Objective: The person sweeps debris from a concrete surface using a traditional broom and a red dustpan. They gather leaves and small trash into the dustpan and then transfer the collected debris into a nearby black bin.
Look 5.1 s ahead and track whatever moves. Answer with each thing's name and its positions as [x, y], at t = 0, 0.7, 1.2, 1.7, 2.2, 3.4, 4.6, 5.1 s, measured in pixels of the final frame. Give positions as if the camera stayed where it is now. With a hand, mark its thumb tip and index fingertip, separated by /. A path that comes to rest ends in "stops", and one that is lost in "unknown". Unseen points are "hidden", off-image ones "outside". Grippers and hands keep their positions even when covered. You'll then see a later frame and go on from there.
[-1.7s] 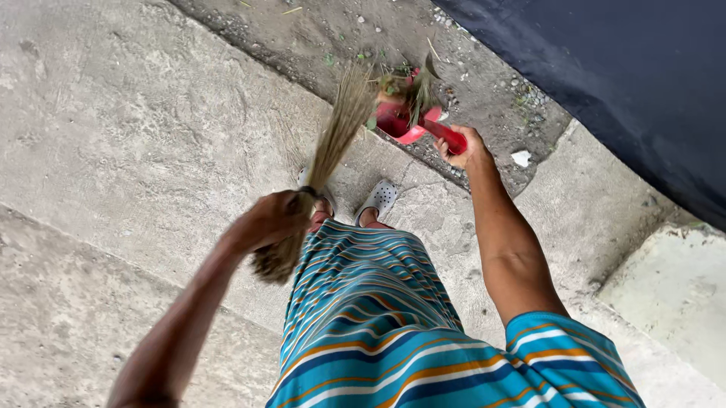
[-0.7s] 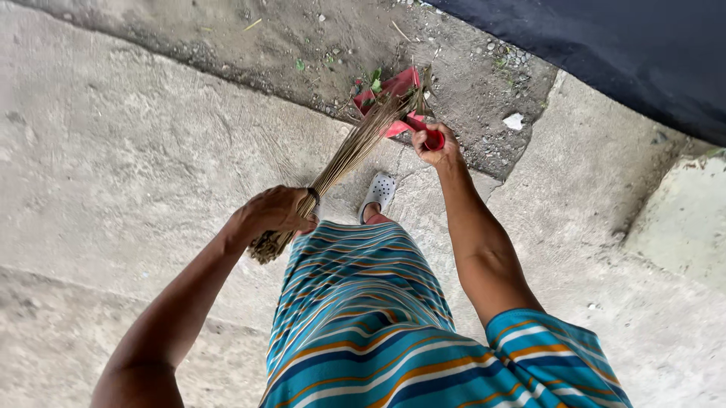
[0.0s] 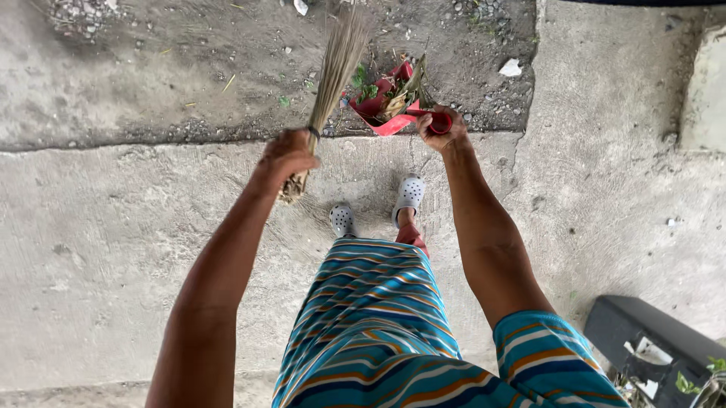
straw stick broom: [322, 108] [322, 195] [369, 265] outside outside outside [440, 319] [322, 223]
red long-handled dustpan: [399, 110] [400, 126] [472, 204] outside outside outside [698, 405] [460, 256]
clump of leaves and debris: [396, 93] [402, 106] [496, 191] outside outside hidden hidden hidden
left hand: [317, 163]/[309, 148] [286, 263]/[288, 225] [304, 323]/[322, 286] outside outside outside [403, 371]/[398, 331] [295, 286]/[288, 248]
right hand: [437, 105]/[422, 111] [418, 172]/[413, 174] [466, 270]/[456, 261] outside outside outside outside [433, 339]/[438, 323]

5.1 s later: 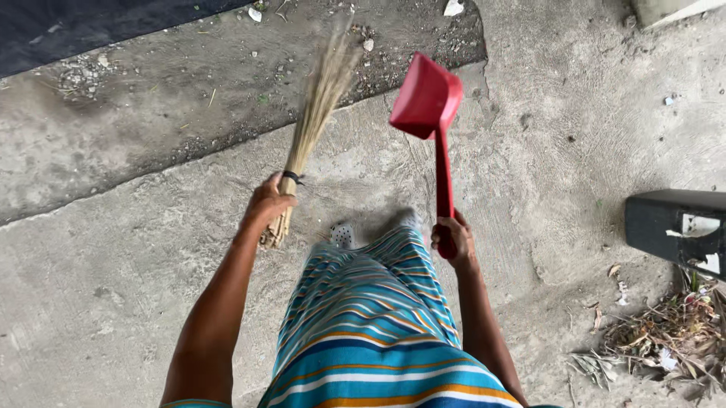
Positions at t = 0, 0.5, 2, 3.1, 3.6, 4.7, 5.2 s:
straw stick broom: [304, 138] [258, 30] [215, 29] [186, 90] [198, 134] [280, 152] [519, 189]
red long-handled dustpan: [439, 130] [404, 58] [333, 126] [338, 161] [337, 166] [376, 206] [598, 274]
left hand: [295, 202]/[281, 173] [265, 57]/[262, 55] [173, 62]/[181, 46] [116, 112]/[142, 82] [118, 152]/[150, 120] [186, 156]/[227, 127] [415, 168]/[460, 145]
right hand: [441, 219]/[443, 208] [418, 128]/[415, 128] [344, 150]/[335, 155] [356, 178]/[344, 179] [354, 183]/[342, 183] [383, 257]/[373, 244] [536, 342]/[523, 331]

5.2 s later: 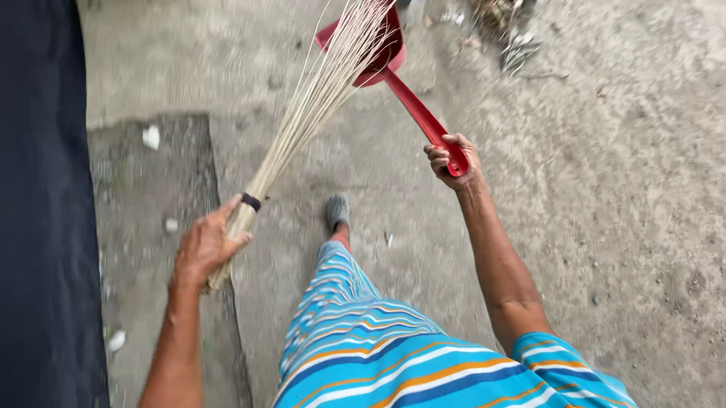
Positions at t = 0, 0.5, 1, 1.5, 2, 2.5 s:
straw stick broom: [288, 142] outside outside outside outside outside
red long-handled dustpan: [388, 74] outside outside outside outside outside
left hand: [251, 236]/[235, 191] [303, 5]/outside outside outside outside outside
right hand: [448, 136]/[437, 146] outside outside outside outside outside

